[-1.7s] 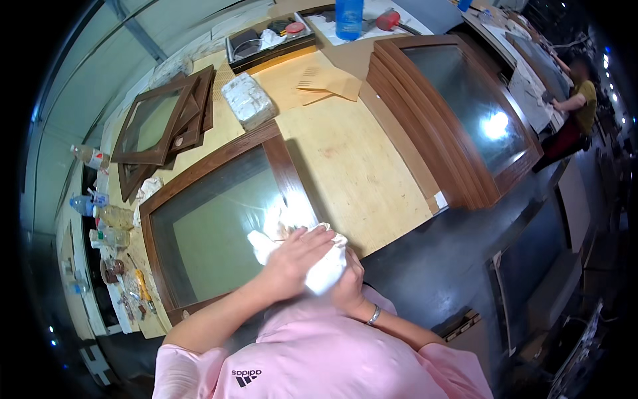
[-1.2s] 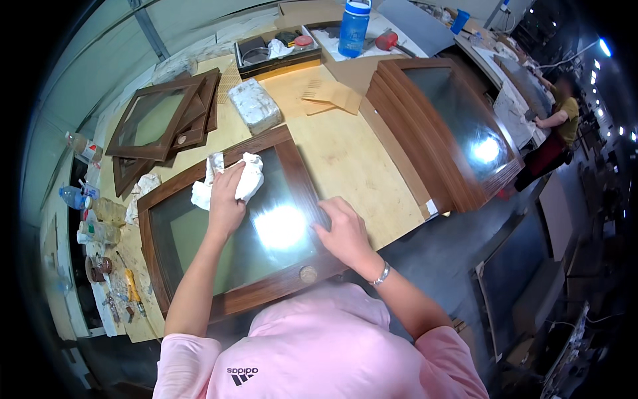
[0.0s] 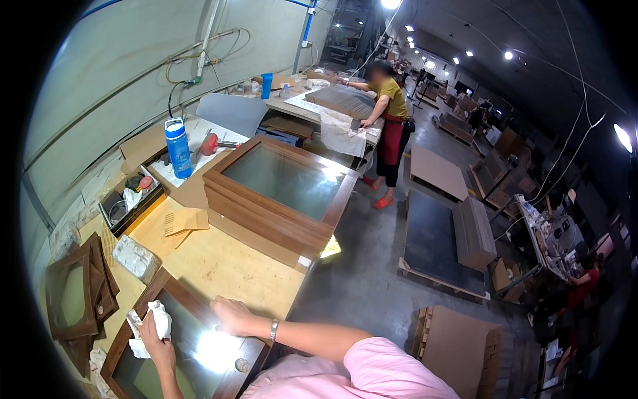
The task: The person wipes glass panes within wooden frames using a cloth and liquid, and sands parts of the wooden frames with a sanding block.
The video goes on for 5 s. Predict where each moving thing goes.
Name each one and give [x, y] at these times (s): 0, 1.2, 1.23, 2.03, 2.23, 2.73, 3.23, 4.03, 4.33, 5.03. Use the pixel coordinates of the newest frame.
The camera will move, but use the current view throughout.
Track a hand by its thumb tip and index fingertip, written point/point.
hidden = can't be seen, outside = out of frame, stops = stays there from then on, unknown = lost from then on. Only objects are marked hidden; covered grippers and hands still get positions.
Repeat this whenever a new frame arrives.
white wiping cloth: [150, 326] [148, 325] [147, 325] [204, 318] [155, 285] [183, 312] [173, 306] [122, 355] [176, 313] outside
wooden frame with glass pane: [184, 349] [186, 345] [185, 345] [168, 356] [171, 368] [179, 364] [179, 372] [183, 366] [181, 374] [184, 368]
left hand: [161, 338]/[149, 312] [157, 333]/[149, 311] [156, 331]/[148, 310] [217, 332]/[217, 306] [170, 294]/[159, 274] [195, 331]/[200, 315] [198, 315]/[188, 302] [141, 349]/[127, 340] [210, 329]/[201, 318] outside
right hand: [222, 324]/[219, 312] [217, 321]/[217, 312] [217, 323]/[217, 313] [227, 342]/[236, 331] [225, 344]/[232, 330] [247, 311]/[240, 323] [240, 325]/[241, 323] [243, 321]/[247, 320] [243, 323]/[248, 322] [243, 316]/[247, 317]

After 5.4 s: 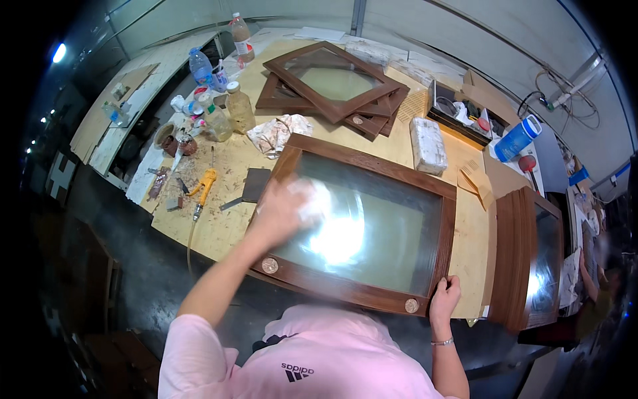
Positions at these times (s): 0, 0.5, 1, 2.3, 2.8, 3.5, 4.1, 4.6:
white wiping cloth: [309, 201] [306, 155] [297, 175] [235, 205] [236, 193] [268, 203] [198, 253] [241, 223]
wooden frame with glass pane: [357, 225] [350, 225] [354, 227] [361, 189] [353, 218] [353, 227] [354, 225] [342, 217]
left hand: [311, 219]/[317, 201] [300, 169]/[302, 153] [293, 188]/[300, 173] [253, 190]/[246, 200] [241, 189]/[240, 187] [269, 211]/[264, 199] [196, 256]/[196, 246] [219, 212]/[235, 206]
right hand: [444, 278]/[443, 281] [436, 279]/[443, 273] [362, 306]/[367, 287] [435, 141]/[424, 119] [395, 156]/[398, 156] [445, 240]/[447, 250] [447, 237]/[450, 245] [260, 227]/[264, 211]

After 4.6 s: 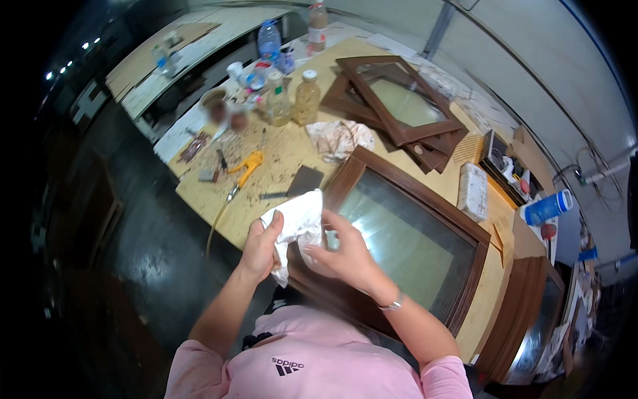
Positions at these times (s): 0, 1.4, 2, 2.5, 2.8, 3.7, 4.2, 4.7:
white wiping cloth: [296, 227] [269, 158] [270, 161] [269, 168] [294, 217] [289, 238] [264, 268] [435, 307]
wooden frame with glass pane: [394, 244] [394, 244] [394, 244] [394, 244] [394, 244] [390, 257] [393, 256] [405, 258]
white-capped bottle of yellowish liquid: [307, 99] [327, 128] [320, 115] [309, 94] stops
left hand: [277, 210]/[293, 207] [258, 140]/[272, 142] [255, 147]/[269, 148] [266, 162]/[280, 159] [296, 251]/[319, 244] [281, 269]/[304, 262] [261, 265]/[268, 247] [438, 326]/[455, 314]
right hand: [318, 238]/[324, 221] [294, 149]/[300, 142] [305, 122]/[306, 117] [311, 90]/[318, 88] [355, 129]/[369, 115] [461, 304]/[467, 309] [457, 304]/[467, 301] [437, 341]/[441, 333]

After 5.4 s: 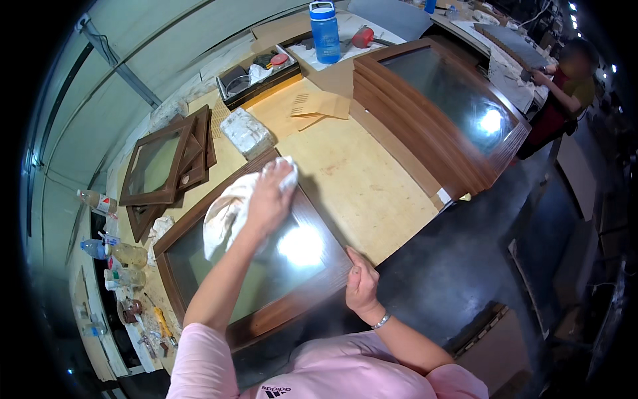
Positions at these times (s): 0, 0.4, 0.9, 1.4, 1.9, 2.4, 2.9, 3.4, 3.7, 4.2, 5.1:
white wiping cloth: [242, 202] [264, 218] [242, 185] [244, 186] [244, 188] [239, 192] [238, 192] [253, 207] [257, 214] [258, 239] [174, 310]
left hand: [298, 198]/[299, 174] [307, 228]/[320, 210] [277, 161]/[273, 150] [277, 168]/[269, 158] [278, 167]/[273, 153] [277, 165]/[272, 148] [277, 172]/[274, 153] [304, 211]/[302, 186] [306, 216]/[309, 190] [274, 223]/[289, 217] [170, 315]/[156, 297]

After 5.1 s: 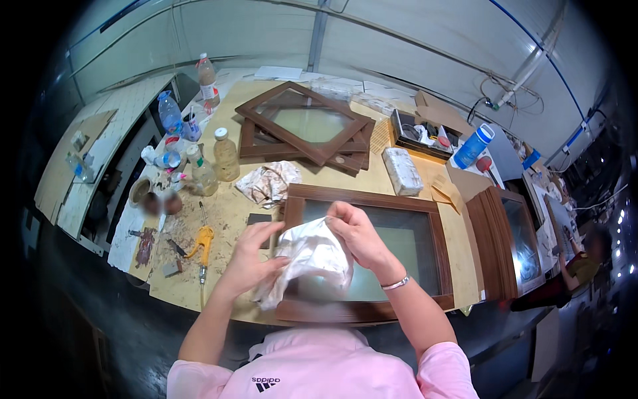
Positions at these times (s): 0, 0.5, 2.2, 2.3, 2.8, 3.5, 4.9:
white wiping cloth: [309, 259] [272, 250] [273, 216] [272, 220] [246, 227] [226, 215] [222, 222]
left hand: [287, 259]/[283, 232] [264, 228]/[268, 230] [277, 236]/[280, 213] [278, 240]/[282, 220] [236, 224]/[243, 208] [219, 199]/[224, 191] [215, 217]/[221, 203]
right hand: [326, 222]/[329, 226] [286, 239]/[284, 236] [296, 186]/[287, 193] [294, 187]/[286, 194] [255, 167]/[260, 163] [224, 169]/[223, 157] [226, 152]/[231, 146]

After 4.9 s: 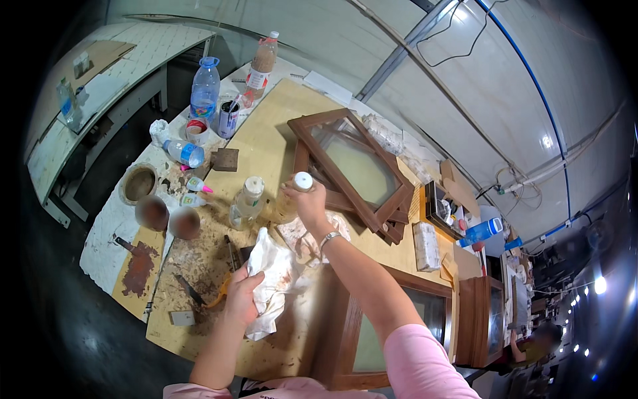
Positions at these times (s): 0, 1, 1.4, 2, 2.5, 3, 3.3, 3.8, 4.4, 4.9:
white wiping cloth: [269, 281] [328, 301] [406, 290] [424, 282] [430, 298] [422, 275] [435, 310] [428, 333] [443, 281] [417, 285]
wooden frame with glass pane: [394, 327] [370, 325] [386, 326] [403, 327] [405, 327] [407, 329] [408, 329] [397, 332] [411, 335] [411, 329]
left hand: [263, 275]/[268, 254] [340, 315]/[349, 296] [433, 309]/[431, 296] [432, 295]/[441, 285] [424, 327]/[434, 317] [430, 281]/[437, 275] [417, 349]/[435, 341] [411, 379]/[429, 375] [465, 255]/[457, 252] [415, 310]/[425, 297]
right hand: [283, 187]/[290, 180] [439, 332]/[432, 340] [435, 354]/[428, 357] [432, 359]/[429, 355] [431, 359]/[427, 356] [431, 359]/[427, 356] [431, 359]/[429, 356] [428, 363]/[418, 359] [442, 349]/[440, 347] [433, 333]/[433, 338]

